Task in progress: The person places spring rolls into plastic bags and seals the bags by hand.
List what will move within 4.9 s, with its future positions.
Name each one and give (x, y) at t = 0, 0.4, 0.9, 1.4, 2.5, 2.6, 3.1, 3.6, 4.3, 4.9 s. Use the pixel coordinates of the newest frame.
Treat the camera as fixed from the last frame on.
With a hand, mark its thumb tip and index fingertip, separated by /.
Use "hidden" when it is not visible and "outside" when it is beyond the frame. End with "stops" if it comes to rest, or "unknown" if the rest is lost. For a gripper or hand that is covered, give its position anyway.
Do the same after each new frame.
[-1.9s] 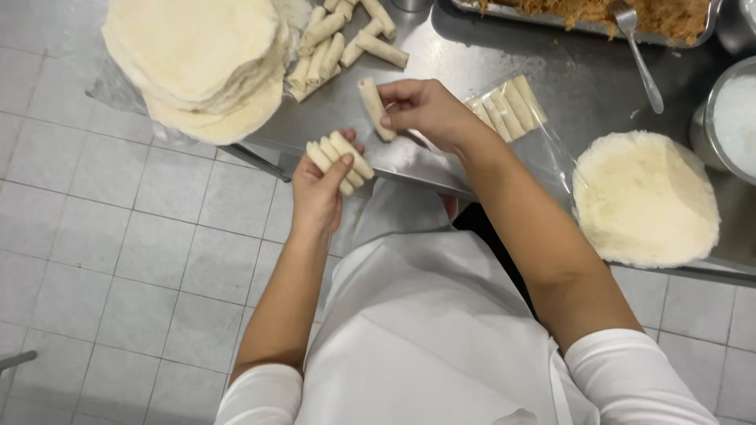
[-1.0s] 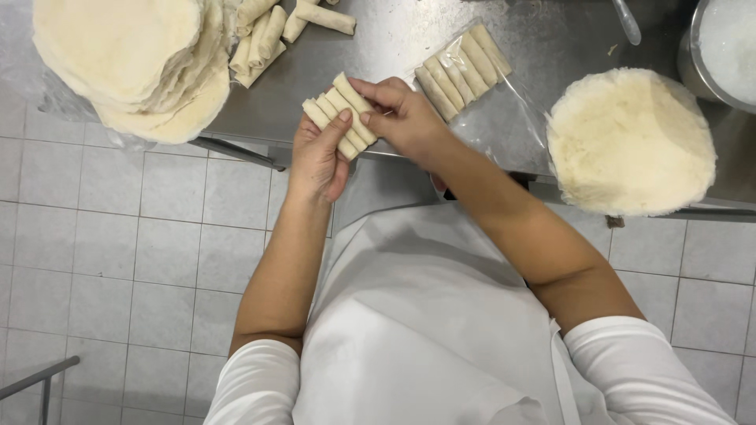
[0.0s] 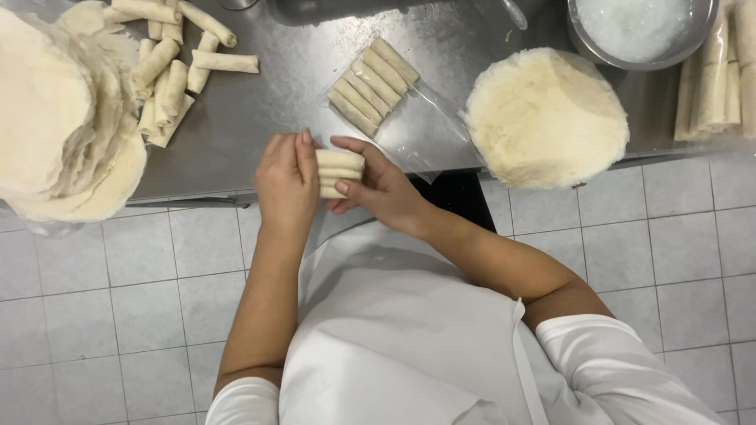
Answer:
bunch of spring rolls: (338, 177) (376, 171) (417, 155) (400, 159) (362, 182) (364, 181) (360, 181) (357, 179) (458, 188) (447, 198)
spring roll: (339, 159) (380, 151) (436, 133) (417, 140) (386, 159) (384, 161) (381, 159) (365, 164) (469, 168) (458, 177)
left hand: (303, 132)/(316, 152) (349, 115)/(349, 134) (360, 114)/(377, 106) (350, 148)/(374, 121) (371, 172)/(365, 151) (370, 173)/(362, 154) (370, 162)/(364, 148) (355, 170)/(360, 137) (419, 164)/(410, 136) (403, 174)/(417, 136)
right hand: (340, 186)/(336, 138) (380, 175)/(379, 140) (443, 160)/(446, 126) (422, 169)/(425, 135) (387, 169)/(383, 140) (387, 171)/(383, 142) (383, 169)/(379, 135) (361, 204)/(368, 149) (479, 190)/(484, 153) (468, 202)/(464, 178)

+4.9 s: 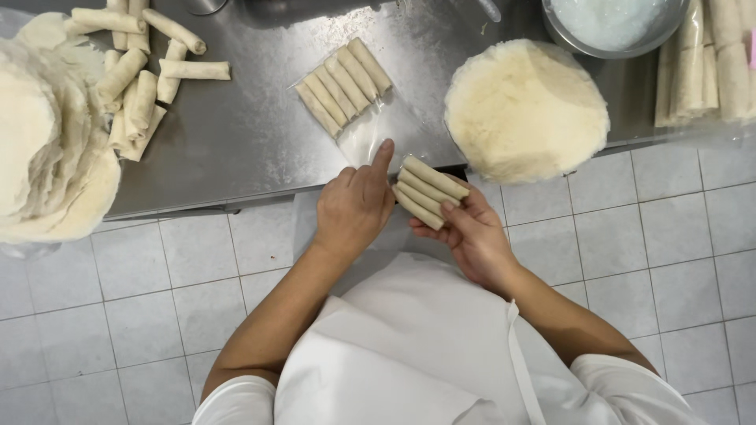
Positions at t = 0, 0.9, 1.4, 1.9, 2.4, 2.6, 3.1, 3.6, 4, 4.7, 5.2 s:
bunch of spring rolls: (426, 198) (391, 126) (387, 124) stops
spring roll: (436, 177) (413, 112) (406, 113) (411, 101) (405, 102) stops
spring roll: (194, 70) (194, 70) (194, 70) (194, 70) (194, 70) (194, 70) (179, 80) (233, 156) (263, 166) (276, 185) (356, 212)
spring roll: (144, 99) (144, 99) (144, 99) (144, 99) (144, 99) (128, 100) (78, 104) (224, 166) (240, 177) (267, 195) (350, 221)
left hand: (378, 179)/(388, 141) (384, 173)/(392, 158) (384, 171)/(391, 152) (399, 172)/(403, 148) (186, 75)/(200, 79) (130, 100)/(127, 87) (82, 113)/(66, 89) (228, 163)/(235, 126) (274, 179)/(256, 136) (272, 177)/(280, 161) (350, 220)/(339, 191)
right hand: (447, 202)/(442, 178) (405, 150)/(407, 129) (389, 151)/(394, 119) (415, 150)/(416, 123) (456, 165)/(488, 124) (414, 164)/(408, 132) (205, 77)/(179, 58) (260, 171)/(242, 137) (287, 186)/(271, 155) (279, 192)/(268, 164) (355, 235)/(354, 202)

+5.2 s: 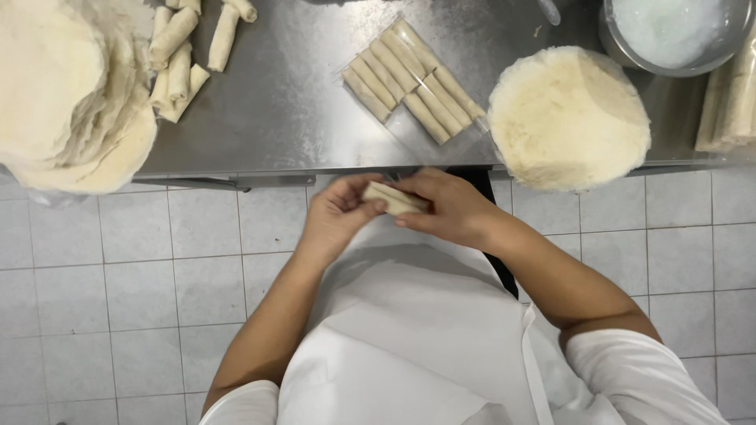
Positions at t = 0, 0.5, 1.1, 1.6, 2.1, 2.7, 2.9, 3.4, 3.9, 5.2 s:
spring roll: (398, 196) (460, 152) (421, 134) (408, 128) hidden hidden hidden hidden hidden hidden
spring roll: (391, 204) (457, 162) (411, 142) (398, 136) hidden hidden hidden hidden hidden hidden
left hand: (388, 204)/(379, 174) (421, 172)/(431, 123) (430, 175)/(451, 144) (427, 171)/(440, 138) (420, 176)/(436, 140) (420, 176)/(436, 141) (419, 178)/(434, 143) (416, 175)/(428, 138) (400, 115)/(393, 74) (370, 105)/(342, 51)
right hand: (394, 219)/(393, 187) (459, 169)/(459, 144) (438, 176)/(440, 146) (426, 153)/(436, 151) (443, 145)/(443, 143) (453, 137)/(453, 141) (458, 135)/(449, 133) (453, 151)/(442, 145) (435, 162)/(416, 156) (449, 147)/(429, 147)

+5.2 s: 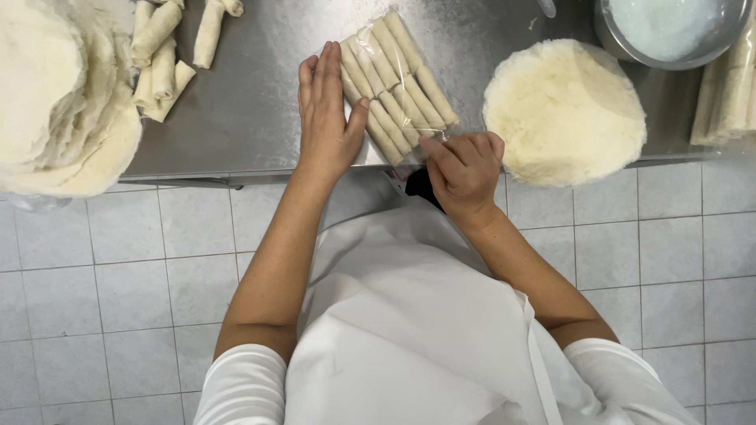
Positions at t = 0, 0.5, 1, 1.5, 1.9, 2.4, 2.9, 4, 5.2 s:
clear plastic bag of spring rolls: (393, 89) (389, 87) (389, 90) (394, 84) (395, 82) (397, 85) (400, 92) (399, 94) (405, 113)
pink paper label: hidden hidden hidden hidden hidden hidden hidden (411, 177) (414, 129)
left hand: (363, 101)/(333, 45) (334, 100)/(319, 41) (387, 111)/(366, 52) (426, 162)/(426, 114) (428, 144)/(410, 96) (430, 145)/(441, 106) outside (395, 184)/(387, 189) (434, 189)/(436, 177)
right hand: (444, 144)/(424, 144) (432, 139)/(416, 138) (407, 146)/(404, 149) (447, 147)/(445, 135) (446, 154)/(437, 137) (463, 159)/(447, 151) (494, 121)/(484, 113) (439, 186)/(492, 107) (438, 187)/(427, 126)

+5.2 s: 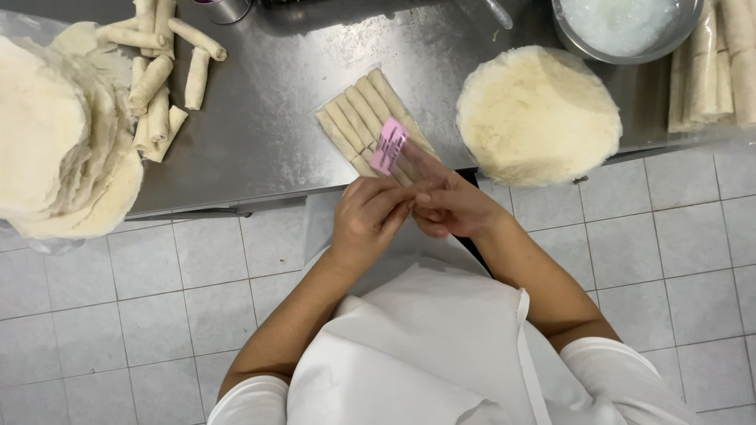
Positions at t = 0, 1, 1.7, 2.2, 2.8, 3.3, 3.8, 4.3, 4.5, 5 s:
clear plastic bag of spring rolls: (376, 132) (386, 134) (347, 128) (359, 132) (362, 128) (365, 130) (349, 135) (348, 132) (351, 128) (357, 120)
pink paper label: (389, 146) (378, 129) hidden hidden hidden hidden hidden hidden hidden hidden
left hand: (412, 201)/(412, 189) (303, 172)/(306, 146) (371, 190)/(371, 182) (352, 180)/(352, 172) (296, 141)/(293, 117) (301, 98)/(305, 77) (299, 116)/(307, 90) (310, 114)/(311, 88) (314, 115)/(312, 90) (315, 118)/(318, 93)
right hand: (417, 198)/(402, 142) (410, 153)/(407, 174) (403, 192)/(399, 183) (412, 168)/(404, 163) (410, 188)/(393, 181) (392, 214)/(385, 161) (345, 201)/(326, 158) (344, 200)/(334, 145) (349, 187)/(369, 115) (352, 168)/(379, 107)

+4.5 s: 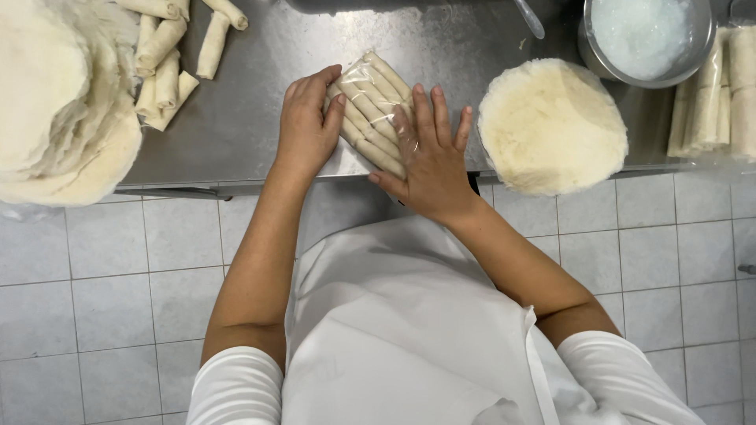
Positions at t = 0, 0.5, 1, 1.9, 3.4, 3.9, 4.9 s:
clear plastic bag of spring rolls: (377, 114) (384, 107) (395, 113) (397, 115) (400, 119) (397, 118) (390, 114)
left hand: (340, 97)/(340, 71) (341, 100)/(347, 75) (386, 119)/(380, 70) (373, 124)/(374, 81) (402, 145)/(375, 80) (396, 142)/(381, 84) (419, 181)/(435, 166)
right hand: (368, 175)/(397, 103) (374, 156)/(405, 97) (427, 186)/(450, 136) (429, 142)/(428, 149) (461, 154)/(450, 152) (441, 149)/(446, 168) (456, 167)/(458, 158)

